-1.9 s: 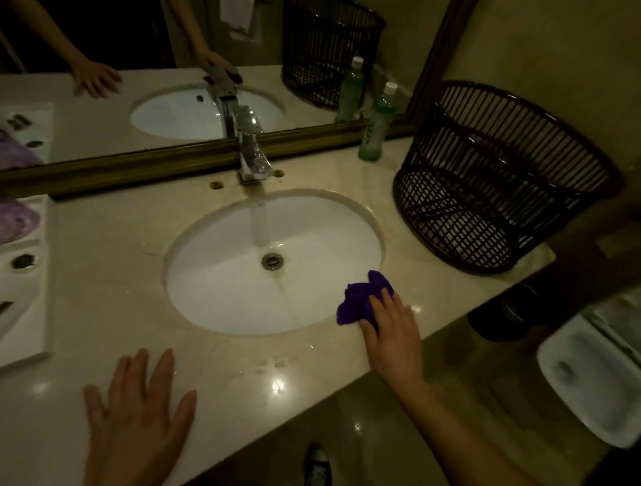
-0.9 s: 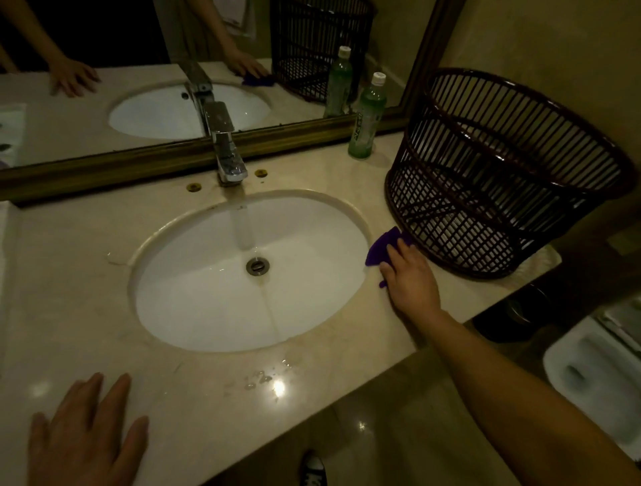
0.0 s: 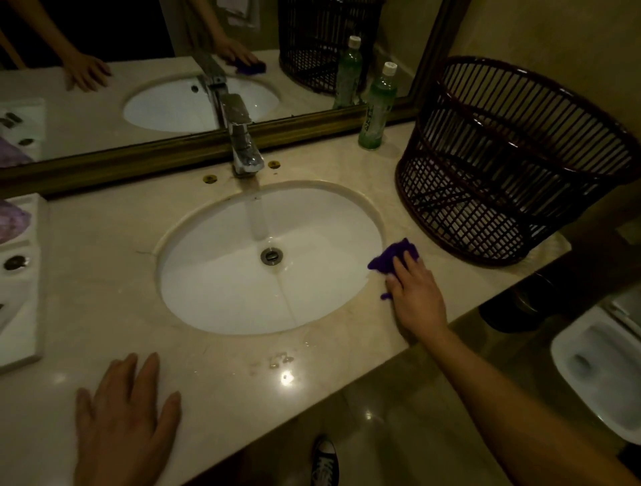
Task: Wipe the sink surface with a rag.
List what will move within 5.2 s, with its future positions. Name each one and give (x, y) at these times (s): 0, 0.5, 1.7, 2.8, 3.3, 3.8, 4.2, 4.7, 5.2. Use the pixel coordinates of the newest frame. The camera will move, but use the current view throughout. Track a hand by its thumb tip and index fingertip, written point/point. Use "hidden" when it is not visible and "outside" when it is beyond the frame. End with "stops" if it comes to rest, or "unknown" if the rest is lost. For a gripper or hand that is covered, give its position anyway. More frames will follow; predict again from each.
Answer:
purple rag: (397, 261) (341, 301) (243, 351) (297, 351) (366, 316) (359, 326) (283, 346) (192, 355) (145, 369)
left hand: (181, 387)/(153, 368) (164, 403)/(145, 366) (118, 420)/(103, 376) (125, 423)/(112, 382) (121, 426)/(109, 386) (120, 427)/(110, 385) (121, 426)/(110, 386) (75, 434)/(74, 388) (63, 436)/(59, 394)
right hand: (394, 275)/(398, 257) (341, 317)/(342, 295) (248, 377)/(251, 343) (265, 394)/(270, 345) (335, 317)/(342, 294) (329, 329)/(339, 302) (261, 366)/(267, 330) (164, 382)/(166, 342) (105, 414)/(108, 369)

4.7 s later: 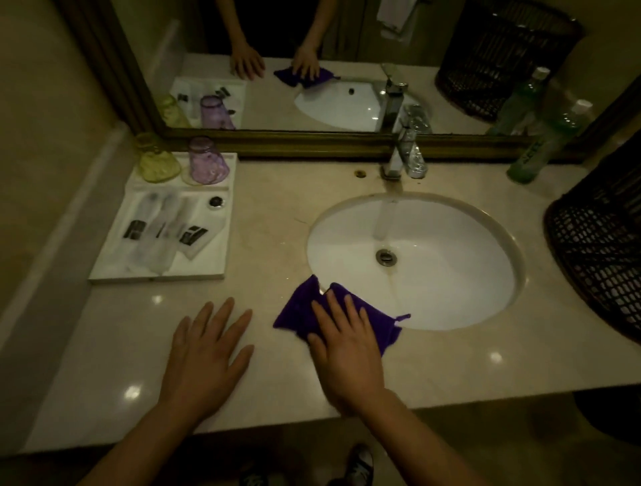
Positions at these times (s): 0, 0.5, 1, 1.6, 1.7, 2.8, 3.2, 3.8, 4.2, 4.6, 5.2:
purple rag: (337, 319) (298, 315) (280, 335) (278, 314) (282, 275) (291, 244) (266, 254) (262, 227) (266, 229) (261, 312) (303, 300)
left hand: (248, 344)/(246, 310) (237, 343)/(233, 310) (230, 343)/(231, 315) (211, 317)/(212, 302) (213, 313)/(211, 296) (209, 312)/(209, 292) stops
right hand: (313, 332)/(317, 300) (266, 339)/(271, 305) (252, 366)/(251, 333) (266, 336)/(262, 310) (264, 288)/(266, 265) (295, 227)/(287, 218) (264, 278)/(256, 260) (261, 225)/(255, 219) (269, 239)/(265, 224) (263, 329)/(253, 310) (286, 293)/(296, 266)

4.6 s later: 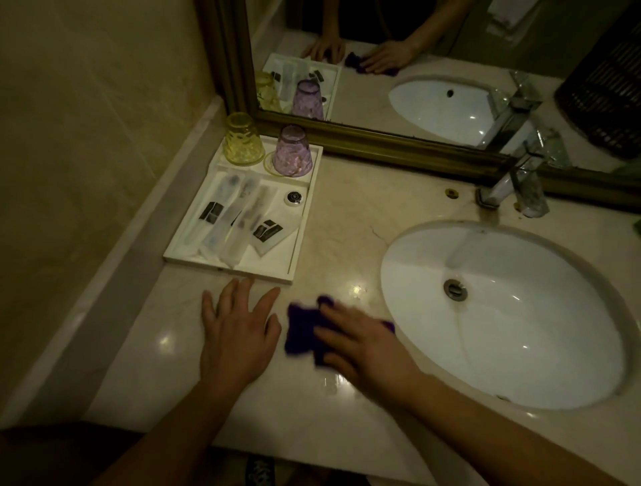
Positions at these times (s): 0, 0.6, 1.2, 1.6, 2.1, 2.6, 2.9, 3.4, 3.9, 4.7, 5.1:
purple rag: (325, 333) (380, 339) (349, 263) (325, 294) (353, 320) (322, 283) (322, 257) (332, 253) (372, 356) (299, 354) (288, 363)
left hand: (271, 316)/(271, 290) (270, 317)/(269, 293) (271, 318)/(270, 292) (271, 317)/(270, 293) (269, 317)/(270, 294) (271, 317)/(271, 292) (270, 318)/(270, 292) (275, 322)/(279, 294) (262, 361)/(266, 315) (262, 372)/(269, 339) (270, 388)/(284, 351)
right hand: (325, 353)/(317, 328) (366, 329)/(376, 295) (327, 274)/(341, 247) (313, 308)/(317, 282) (376, 260)/(373, 261) (321, 294)/(330, 254) (323, 274)/(322, 234) (343, 263)/(345, 229) (370, 375)/(395, 330) (304, 362)/(301, 322) (293, 380)/(295, 333)

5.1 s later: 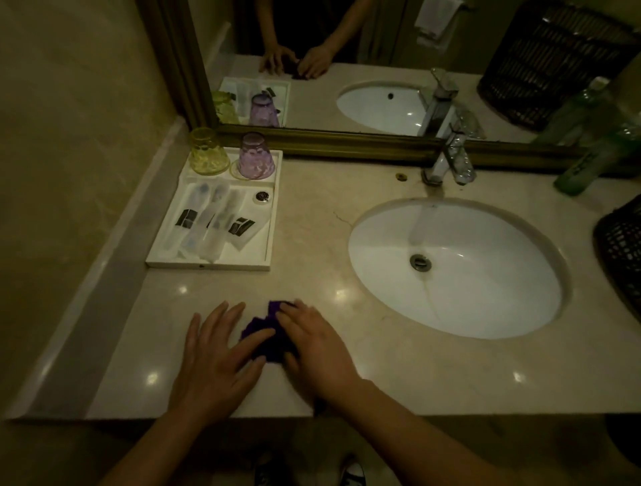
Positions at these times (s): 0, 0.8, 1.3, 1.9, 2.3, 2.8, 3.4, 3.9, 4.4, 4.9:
purple rag: (275, 336) (380, 364) (327, 399) (423, 407) (362, 313) (424, 343) (373, 370) (420, 375) (318, 244) (240, 343)
left hand: (261, 357)/(270, 325) (262, 347)/(260, 328) (244, 349)/(241, 323) (240, 348)/(239, 324) (241, 349)/(241, 323) (243, 351)/(241, 326) (245, 353)/(241, 328) (246, 353)/(241, 329) (205, 350)/(198, 322) (174, 350)/(154, 336)
right hand: (282, 350)/(278, 308) (389, 389)/(386, 342) (337, 432)/(328, 380) (419, 426)/(403, 386) (359, 325)/(355, 294) (429, 359)/(430, 325) (355, 369)/(362, 350) (399, 368)/(418, 339) (302, 240)/(308, 218) (225, 359)/(203, 327)

